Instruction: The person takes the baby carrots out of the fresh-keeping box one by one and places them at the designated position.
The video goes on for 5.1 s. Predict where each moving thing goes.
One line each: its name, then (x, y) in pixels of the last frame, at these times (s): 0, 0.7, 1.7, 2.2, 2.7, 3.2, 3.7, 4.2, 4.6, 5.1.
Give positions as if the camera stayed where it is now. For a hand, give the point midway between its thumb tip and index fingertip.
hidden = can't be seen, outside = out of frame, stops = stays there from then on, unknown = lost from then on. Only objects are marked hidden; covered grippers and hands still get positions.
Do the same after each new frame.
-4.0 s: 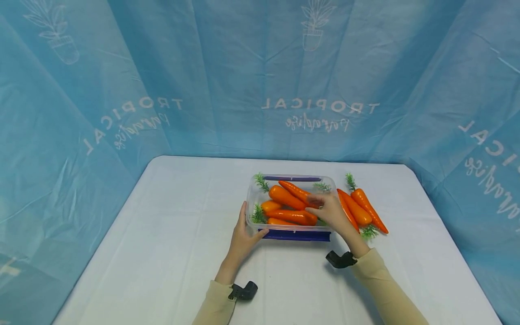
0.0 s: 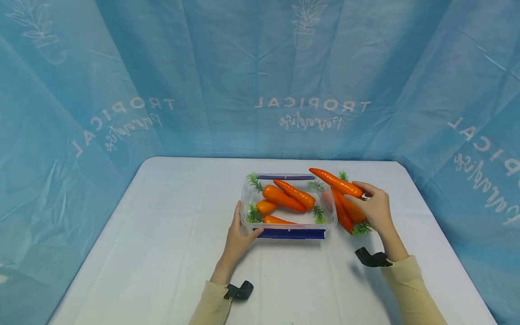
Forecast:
orange toy carrot: (337, 183) (356, 186) (371, 197) (371, 200) stops
right hand: (342, 188) (359, 193) (372, 204) (372, 208) (372, 208) (371, 202) (351, 193) (327, 187) (315, 185) (296, 185)

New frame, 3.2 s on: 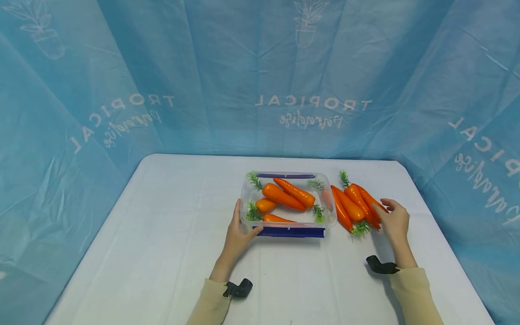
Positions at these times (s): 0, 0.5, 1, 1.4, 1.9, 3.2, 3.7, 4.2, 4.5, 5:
right hand: (370, 201) (351, 192) (327, 186) (315, 184) (296, 184) (277, 197) (279, 199) (278, 199) (279, 195) (281, 189)

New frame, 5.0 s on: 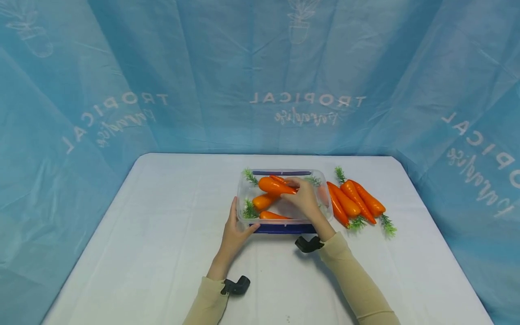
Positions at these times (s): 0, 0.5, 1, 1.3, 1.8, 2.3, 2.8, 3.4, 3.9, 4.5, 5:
orange toy carrot: (278, 187) (288, 183) (312, 177) (328, 177) (349, 179) (366, 179) (374, 183) (376, 188) (374, 190) (374, 191) (377, 198)
right hand: (277, 186) (288, 183) (311, 178) (326, 177) (347, 180) (363, 180) (371, 186) (374, 191) (372, 193) (372, 194) (368, 187)

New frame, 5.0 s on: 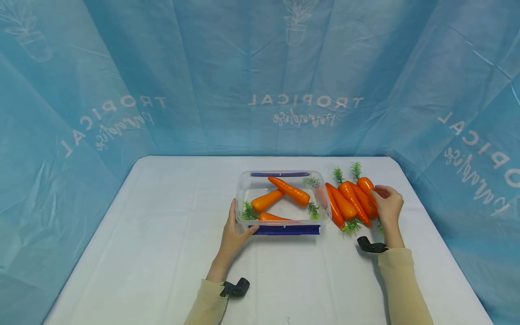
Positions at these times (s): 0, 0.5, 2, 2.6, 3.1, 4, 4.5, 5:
orange toy carrot: (292, 190) (292, 190) (292, 190) (292, 190) (291, 191) (288, 190) (287, 183) (298, 175)
right hand: (366, 187) (344, 181) (293, 183) (291, 189) (292, 194) (290, 193) (289, 186) (299, 178)

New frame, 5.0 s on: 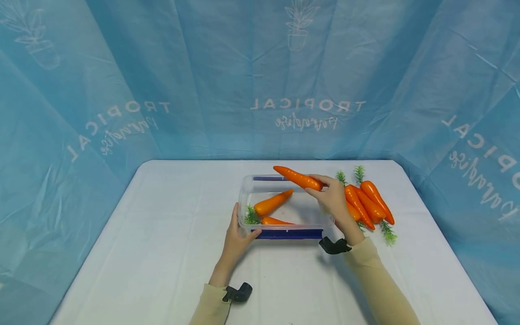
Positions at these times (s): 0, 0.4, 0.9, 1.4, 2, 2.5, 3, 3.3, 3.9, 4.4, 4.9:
orange toy carrot: (300, 179) (318, 173) (345, 174) (364, 178) (377, 185) (384, 190) (389, 193) (390, 195) (391, 199) stops
right hand: (301, 181) (319, 176) (345, 178) (364, 183) (377, 189) (384, 194) (388, 198) (389, 200) (389, 204) (390, 202) (384, 196)

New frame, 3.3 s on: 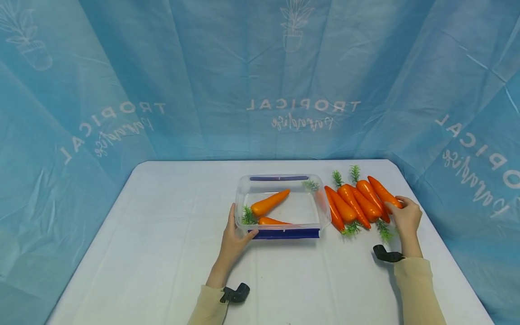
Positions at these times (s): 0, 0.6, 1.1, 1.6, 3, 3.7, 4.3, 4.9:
right hand: (385, 199) (384, 203) (385, 201) (380, 195) (330, 184) (308, 186) (290, 193) (274, 199)

